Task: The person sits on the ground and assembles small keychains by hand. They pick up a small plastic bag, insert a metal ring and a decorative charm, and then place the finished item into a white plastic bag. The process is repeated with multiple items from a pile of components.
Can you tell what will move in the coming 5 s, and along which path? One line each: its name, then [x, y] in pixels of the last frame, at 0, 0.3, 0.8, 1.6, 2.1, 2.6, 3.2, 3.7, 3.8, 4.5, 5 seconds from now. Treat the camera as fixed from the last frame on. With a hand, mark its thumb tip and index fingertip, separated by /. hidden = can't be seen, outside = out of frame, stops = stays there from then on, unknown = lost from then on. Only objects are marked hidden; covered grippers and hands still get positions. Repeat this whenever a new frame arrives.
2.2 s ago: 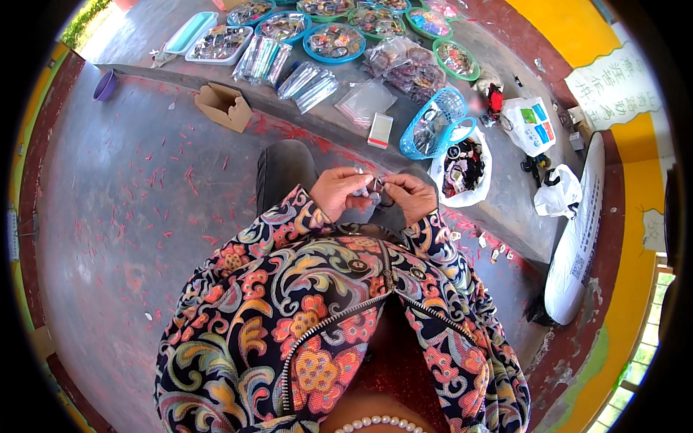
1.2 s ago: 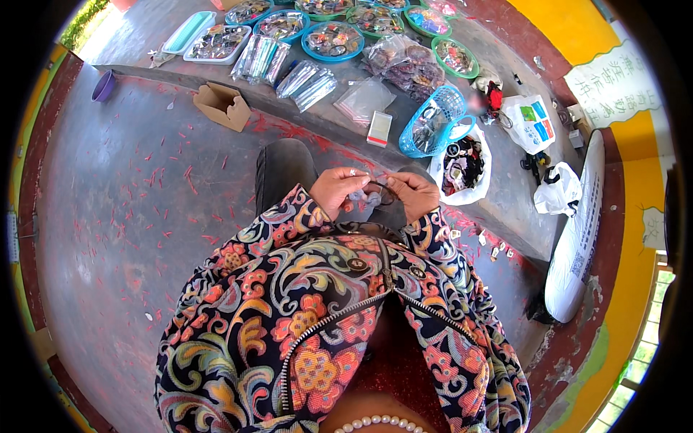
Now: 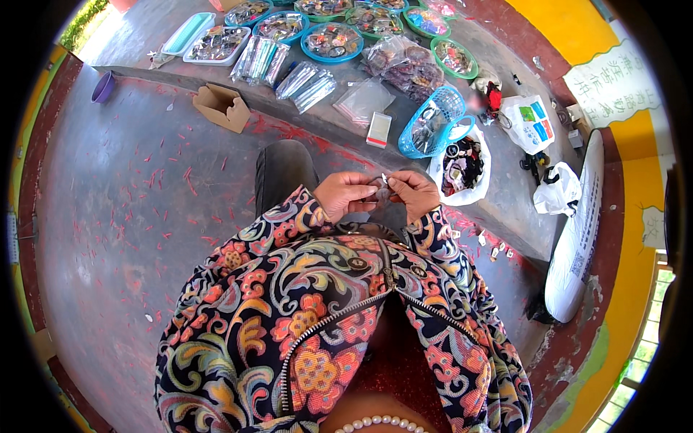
black hair tie with pale charm: [379, 189] [372, 180] [374, 183] [377, 190] [374, 198] [366, 187] [367, 188] [364, 186] [365, 186] [362, 186] [372, 178]
small clear zip bag: [378, 189] [374, 184] [373, 182] [375, 188] [374, 192] [365, 181] [369, 184] [361, 177] [362, 177] [364, 180] [373, 177]
left hand: [371, 188]/[378, 186] [364, 176]/[372, 176] [366, 177]/[375, 178] [367, 179]/[380, 182] [370, 185]/[381, 188] [361, 169]/[372, 176] [370, 180]/[373, 180] [364, 172]/[368, 174] [364, 171]/[370, 176] [351, 159]/[362, 168] [346, 155]/[364, 161]
right hand: [393, 179]/[390, 176] [388, 182]/[384, 177] [390, 180]/[385, 178] [391, 183]/[388, 180] [385, 186]/[386, 184] [387, 181]/[384, 181] [386, 184]/[382, 180] [379, 187]/[377, 185] [380, 187]/[378, 186] [379, 190]/[379, 191] [390, 187]/[389, 188]

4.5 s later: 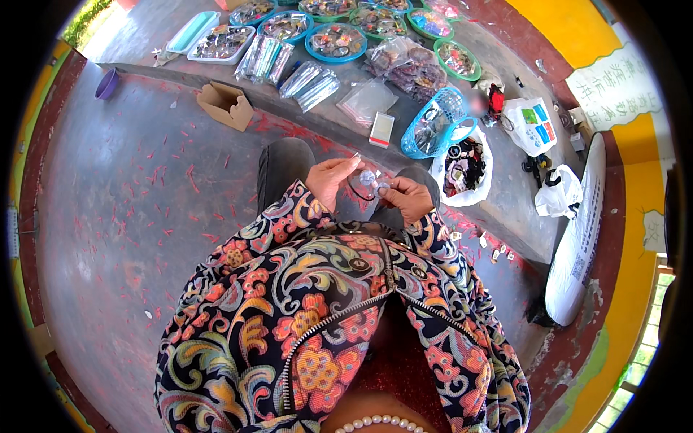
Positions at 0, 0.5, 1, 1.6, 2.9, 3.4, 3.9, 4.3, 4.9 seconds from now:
black hair tie with pale charm: [364, 184] [373, 177] [370, 181] [406, 162] hidden hidden hidden hidden hidden
small clear zip bag: [366, 179] [374, 176] [371, 175] [407, 162] hidden hidden hidden hidden hidden
left hand: [353, 158]/[364, 166] [349, 153]/[366, 160] [352, 162]/[364, 166] [357, 158]/[365, 157] [362, 185]/[364, 191] [369, 193]/[371, 199] [367, 192]/[369, 197] [362, 178]/[366, 184] [366, 186]/[371, 193]
right hand: [381, 189]/[381, 190] [391, 185]/[390, 187] [389, 191]/[388, 191] [418, 175]/[417, 175] [431, 134]/[432, 129] [425, 131]/[432, 120] [437, 116]/[435, 114] [375, 148]/[383, 149] [378, 147]/[392, 149]

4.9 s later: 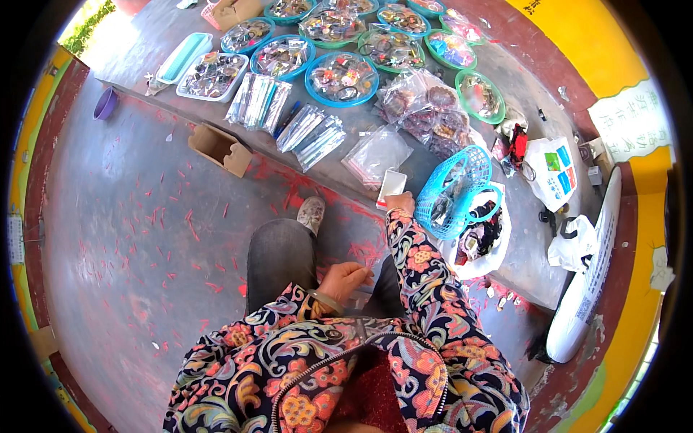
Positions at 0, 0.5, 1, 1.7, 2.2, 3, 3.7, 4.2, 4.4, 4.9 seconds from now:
stack of small red-striped zip bags: [392, 188] [381, 211] [362, 264] [365, 273] [366, 284] [363, 273] [363, 242] [389, 192] stops
small clear zip bag: hidden hidden hidden hidden hidden [399, 258] [395, 228] [392, 213] [383, 229] [369, 270]
left hand: [365, 269]/[371, 274] [358, 247]/[362, 245] [370, 258]/[376, 250] [374, 269]/[378, 257] [374, 284]/[383, 270] [370, 276]/[376, 262] [348, 240]/[338, 225] [359, 251]/[361, 243] [363, 253]/[367, 252] [365, 255]/[371, 252]
right hand: [387, 196]/[402, 198] [387, 215]/[389, 216] [387, 261]/[385, 260] [380, 267]/[383, 261] [383, 275]/[384, 271] [421, 247]/[417, 248] [375, 245]/[375, 246] [395, 206]/[394, 209] [392, 223]/[391, 223] [386, 271]/[383, 265]

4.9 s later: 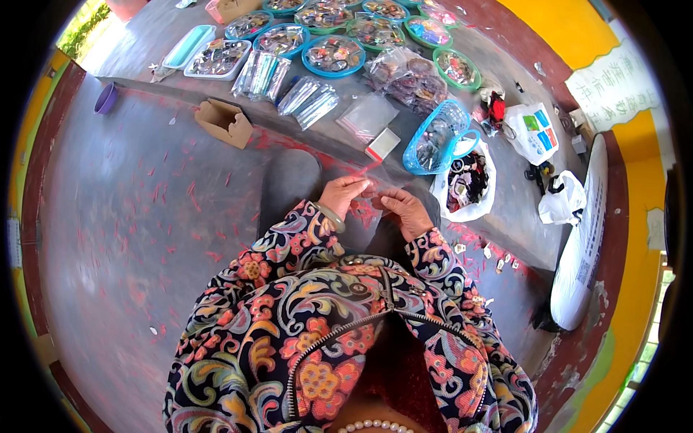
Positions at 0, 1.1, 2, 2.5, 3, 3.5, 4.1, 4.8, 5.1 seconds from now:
small clear zip bag: [370, 199] [381, 209] [373, 221] [376, 204] [366, 210] [369, 207] [374, 210] [389, 193] [367, 204]
left hand: [366, 183]/[371, 183] [374, 199]/[377, 196] [375, 221]/[378, 220] [373, 199]/[370, 202] [366, 205]/[359, 206] [368, 209]/[365, 210] [374, 207]/[372, 209] [367, 186]/[366, 180] [365, 186]/[370, 183]
right hand: [387, 198]/[383, 195] [394, 207]/[396, 207] [389, 222]/[387, 217] [393, 204]/[389, 205] [384, 215]/[376, 205] [377, 218]/[377, 215] [376, 225]/[377, 222] [388, 201]/[384, 200] [393, 195]/[383, 194]

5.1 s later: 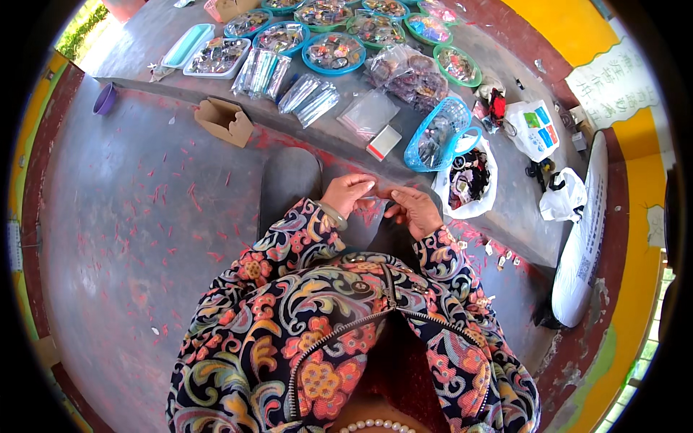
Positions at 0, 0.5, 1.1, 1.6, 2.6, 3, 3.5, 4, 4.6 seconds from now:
left hand: [369, 182]/[374, 180] [376, 188]/[385, 189] [364, 178]/[375, 176] [380, 199]/[384, 190] [370, 189]/[372, 188] [371, 191]/[373, 192] stops
right hand: [397, 191]/[387, 191] [397, 199]/[383, 193] [398, 197]/[389, 189] [392, 208]/[389, 207] [426, 194]/[423, 184] [467, 195]/[467, 190] [467, 167]/[468, 157] [461, 190]/[465, 192] [490, 184]/[487, 181]

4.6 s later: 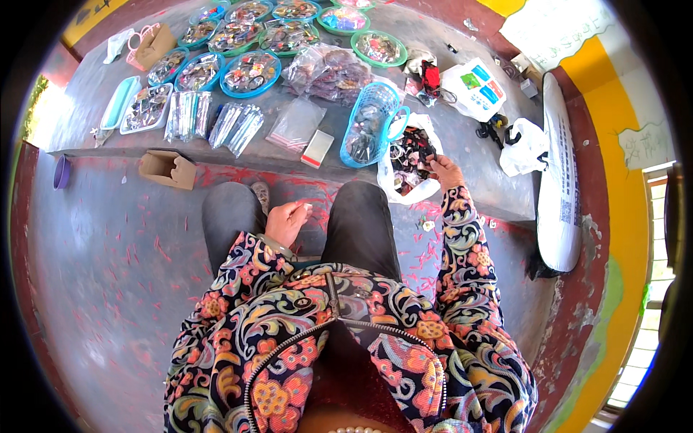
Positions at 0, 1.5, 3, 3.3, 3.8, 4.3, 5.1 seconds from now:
small clear zip bag: [305, 210] [311, 213] [315, 221] [310, 228] [315, 224] stops
thick black hair tie: [431, 161] [330, 198] [328, 208] [325, 211] [323, 216] [318, 221] [324, 213]
left hand: [305, 207]/[310, 207] [308, 210]/[310, 219] [311, 207]/[321, 214] [309, 208]/[321, 215] [312, 211]/[325, 215] [310, 211]/[323, 216] [317, 217]/[325, 211]
right hand: [431, 161]/[427, 158] [329, 206]/[331, 202] [329, 217]/[325, 201] [320, 215]/[326, 209] [322, 212]/[329, 209] [319, 217]/[321, 213] [325, 207]/[324, 202]

